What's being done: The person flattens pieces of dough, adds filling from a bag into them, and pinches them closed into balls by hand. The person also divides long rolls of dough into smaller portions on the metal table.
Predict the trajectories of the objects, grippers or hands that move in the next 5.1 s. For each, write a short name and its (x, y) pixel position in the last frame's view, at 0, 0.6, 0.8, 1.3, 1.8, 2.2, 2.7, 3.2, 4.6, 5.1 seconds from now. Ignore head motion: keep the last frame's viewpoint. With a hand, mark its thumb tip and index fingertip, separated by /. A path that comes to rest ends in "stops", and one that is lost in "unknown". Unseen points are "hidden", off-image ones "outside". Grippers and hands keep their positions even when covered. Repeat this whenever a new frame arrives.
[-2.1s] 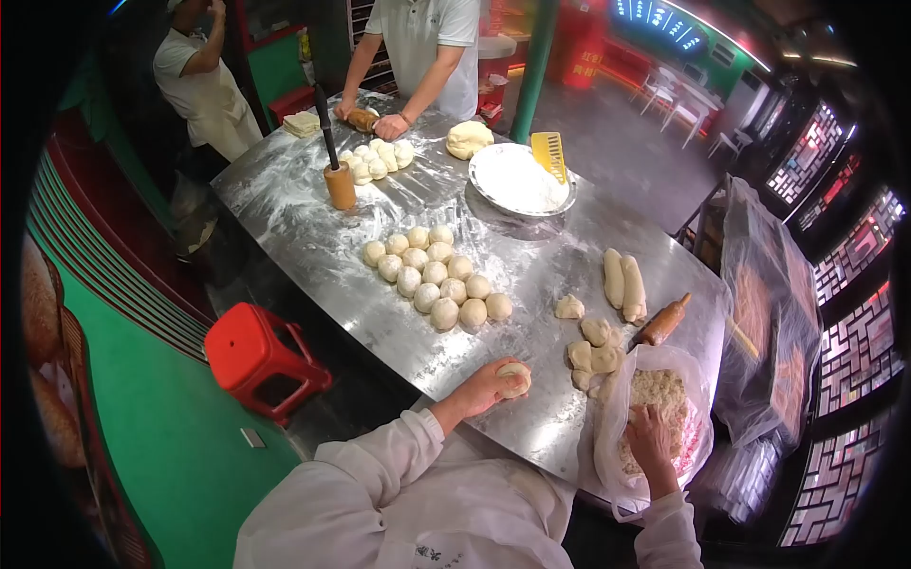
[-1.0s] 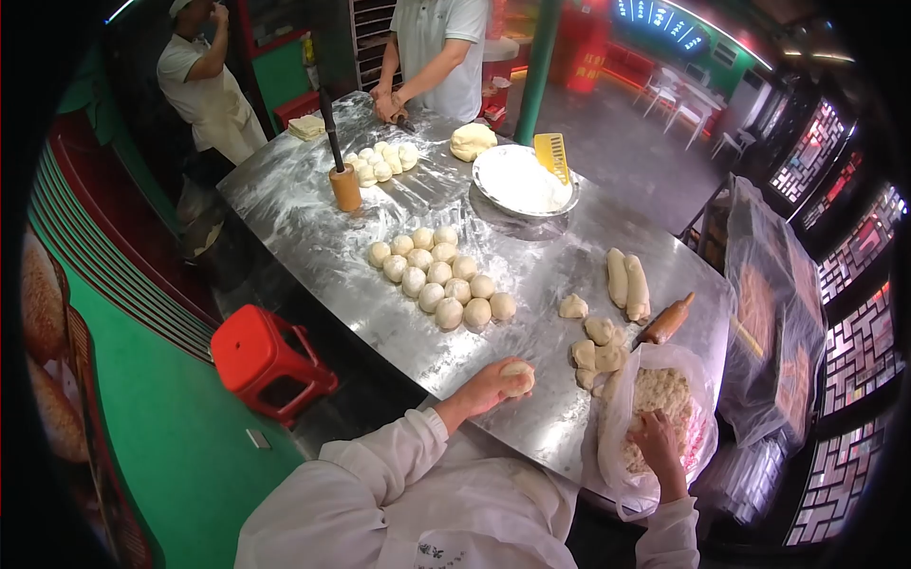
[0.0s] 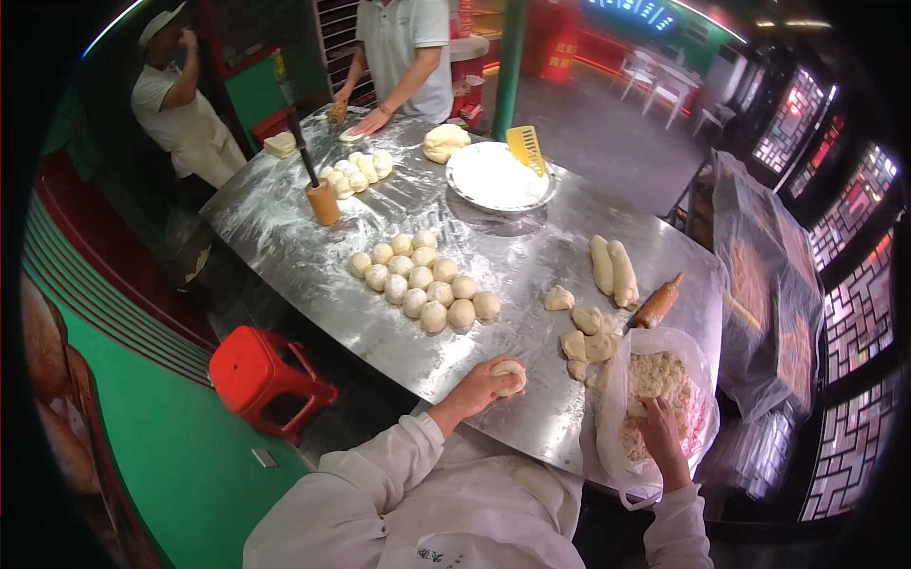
dough piece shaped into a filled ball: (508, 376) (659, 382) (670, 389) (651, 386) (669, 404) (660, 415) (656, 411) (607, 369) (446, 249) (447, 250)
left hand: (518, 379)/(522, 371) (666, 371)/(662, 370) (677, 398)/(671, 383) (655, 384)/(659, 372) (672, 389)/(678, 394) (664, 406)/(669, 408) (658, 383)/(671, 400) (593, 330)/(617, 331) (460, 252)/(452, 243) (564, 312)/(576, 293)
right hand: (634, 422)/(642, 401) (665, 408)/(678, 393) (662, 407)/(675, 392) (657, 419)/(671, 398) (663, 402)/(668, 386) (662, 407)/(668, 391) (644, 403)/(652, 397) (610, 364)/(618, 338) (572, 404)/(575, 393) (569, 404)/(574, 392)

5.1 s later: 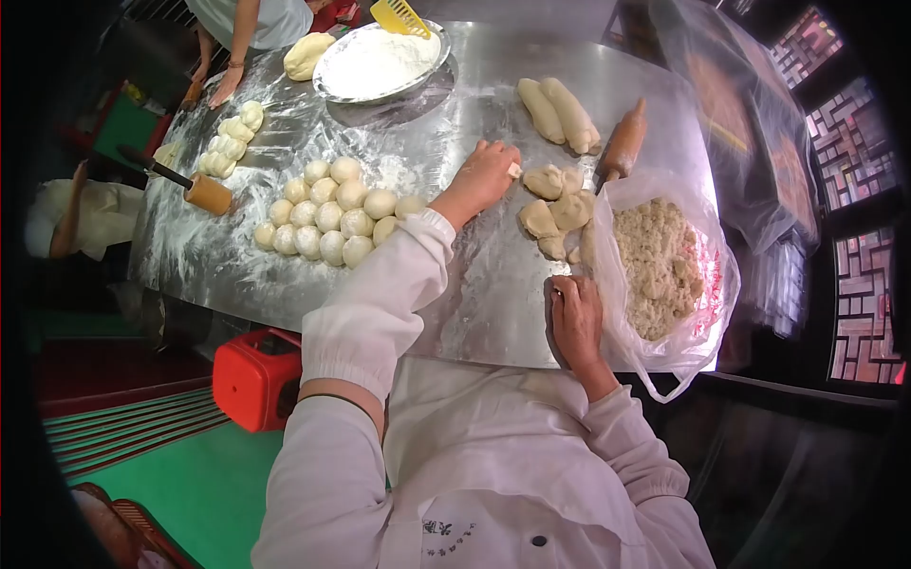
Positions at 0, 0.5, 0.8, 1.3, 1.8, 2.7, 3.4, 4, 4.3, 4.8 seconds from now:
dough piece shaped into a filled ball: (508, 168) (474, 276) (473, 275) (472, 274) (333, 103) (470, 191) (482, 272) (482, 280) (481, 278) (517, 280)
left hand: (512, 183)/(519, 156) (491, 261)/(486, 245) (507, 278)/(504, 243) (466, 275)/(466, 238) (296, 90)/(321, 73) (472, 188)/(475, 156) (488, 275)/(500, 265) (486, 270)/(491, 251) (495, 276)/(496, 263) (533, 278)/(534, 264)
right hand: (556, 296)/(557, 281) (561, 276)/(558, 261) (643, 113)/(634, 94) (546, 265)/(547, 253) (564, 265)/(575, 249) (553, 253)/(558, 249) (658, 249)/(658, 244) (657, 281)/(663, 263) (660, 278)/(668, 260) (623, 296)/(630, 287)

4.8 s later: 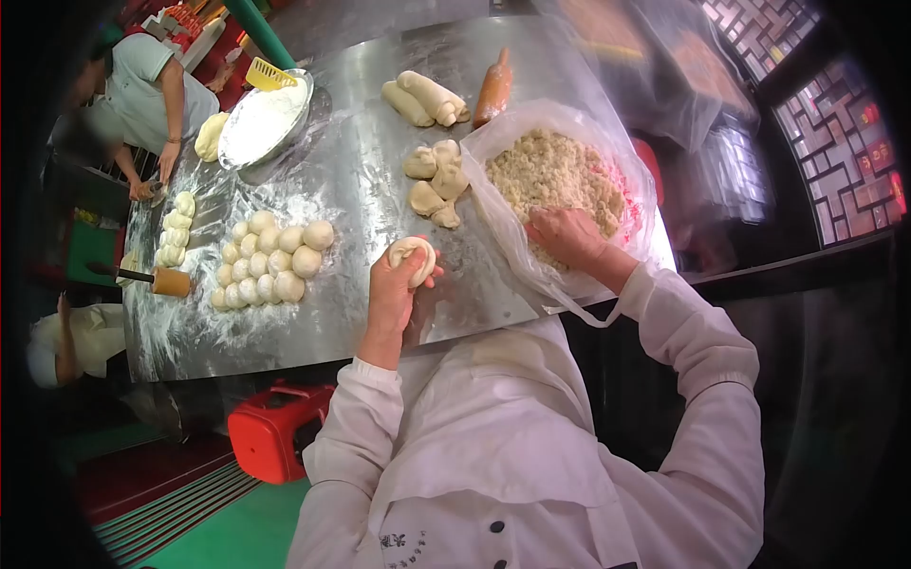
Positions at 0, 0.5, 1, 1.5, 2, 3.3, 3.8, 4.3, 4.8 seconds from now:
dough piece shaped into a filled ball: (413, 259) (550, 189) (546, 194) (562, 193) (565, 193) (565, 209) (450, 221) (323, 243) (288, 218)
left hand: (420, 251)/(423, 239) (564, 180)/(559, 180) (557, 190)/(558, 177) (554, 172)/(572, 175) (562, 189)/(580, 188) (540, 177)/(572, 195) (427, 163)/(468, 137) (309, 248)/(339, 227) (260, 316)/(275, 306)
right hand: (533, 237)/(539, 226) (581, 212)/(583, 183) (585, 201)/(582, 188) (553, 230)/(567, 165) (566, 187)/(556, 173) (541, 212)/(546, 194) (455, 202)/(446, 168) (320, 249)/(312, 224) (266, 227)/(277, 200)

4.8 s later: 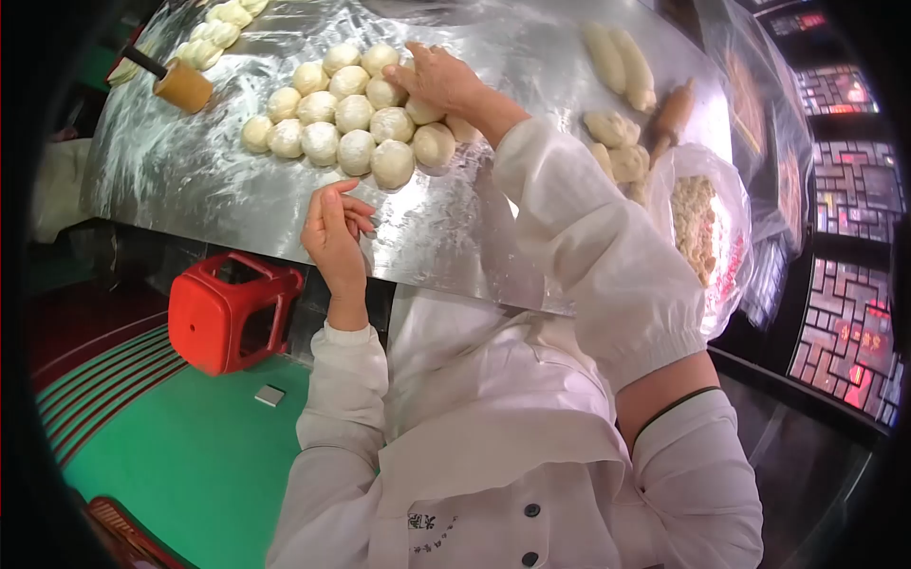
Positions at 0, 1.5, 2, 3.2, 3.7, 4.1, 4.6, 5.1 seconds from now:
dough piece shaped into a filled ball: (609, 128) hidden (508, 230) (708, 223) (732, 248) (724, 252) (713, 250) (661, 234)
left hand: (334, 188)/(359, 182) (548, 219)/(559, 187) (505, 229)/(502, 204) (729, 234)/(722, 220) (746, 237)/(743, 238) (729, 254)/(724, 249) (732, 223)/(732, 237) (636, 152)/(635, 127)
right hand: (388, 71)/(411, 48) (664, 276)/(670, 267) (669, 261)/(688, 242) (718, 249)/(725, 239) (720, 259)/(747, 232) (729, 248)/(731, 231) (698, 237)/(706, 223) (664, 222)/(655, 187)

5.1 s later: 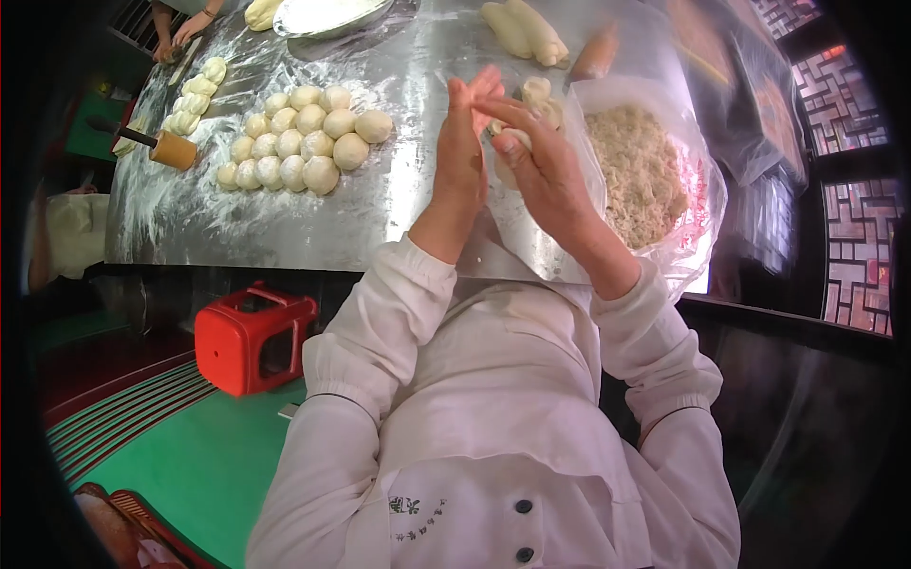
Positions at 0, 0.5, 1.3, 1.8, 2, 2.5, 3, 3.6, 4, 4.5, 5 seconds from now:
dough piece shaped into a filled ball: (508, 149) (453, 190) (359, 100) stops
dough piece shaped into a filled ball: (506, 125) (506, 125) (506, 125) (496, 129) (443, 186) (437, 180) (432, 175) (372, 163) (389, 188) (468, 176) (589, 165)
small dough scrap: (522, 151) (522, 151) (522, 151) (522, 151) (522, 151) (521, 198) (507, 188) (520, 137) (532, 158) stops
left hand: (449, 86)/(486, 71) (447, 112)/(502, 149) (388, 99)/(373, 90) (505, 128)/(496, 104) (439, 179)/(444, 164) (488, 178)/(492, 143) (447, 177)/(434, 159) (378, 156)/(376, 138) (389, 180)/(404, 165) (450, 155)/(474, 157) (609, 150)/(608, 149)
right hand: (497, 134)/(487, 108) (466, 148)/(466, 147) (536, 211)/(536, 198) (536, 215)/(539, 202) (536, 185)/(540, 171) (528, 211)/(529, 188) (514, 198)/(520, 183) (525, 159)/(515, 135) (462, 229)/(462, 182) (640, 181)/(647, 167) (593, 193)/(591, 184)

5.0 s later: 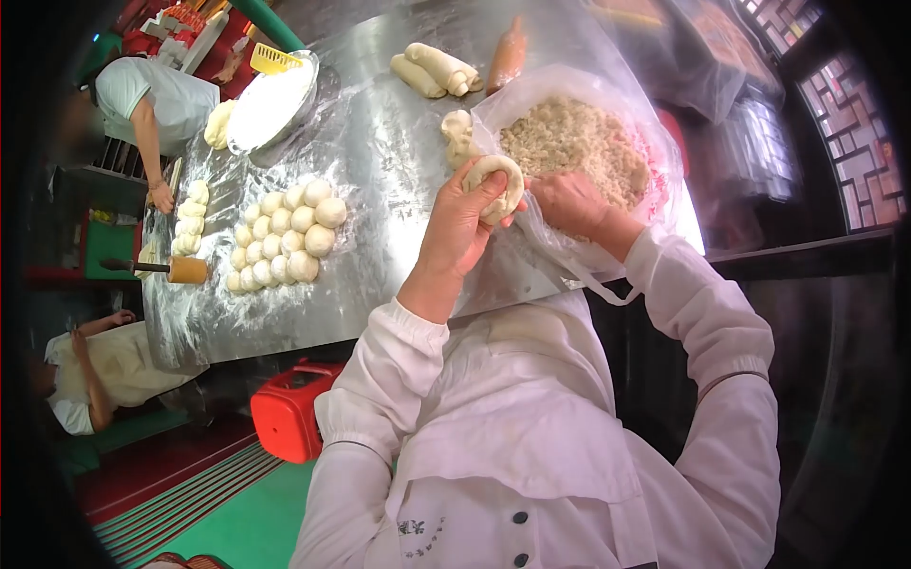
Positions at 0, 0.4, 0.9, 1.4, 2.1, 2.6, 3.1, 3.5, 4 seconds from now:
dough piece shaped into a filled ball: (494, 186) (540, 146) (541, 147) (567, 151) (578, 164) (572, 167) (572, 164) (512, 177) (449, 245)
left hand: (497, 167)/(505, 163) (542, 127)/(548, 129) (552, 137)/(548, 126) (559, 126)/(574, 126) (571, 144)/(590, 139) (565, 148)/(583, 144) (550, 128)/(590, 158) (452, 133)/(495, 110) (394, 180)/(460, 205)
right hand: (539, 201)/(534, 193) (585, 169)/(583, 138) (596, 162)/(592, 148) (558, 182)/(568, 114) (585, 157)/(569, 131) (573, 169)/(572, 136) (557, 149)/(567, 140) (502, 132)/(492, 106) (431, 217)/(437, 212)

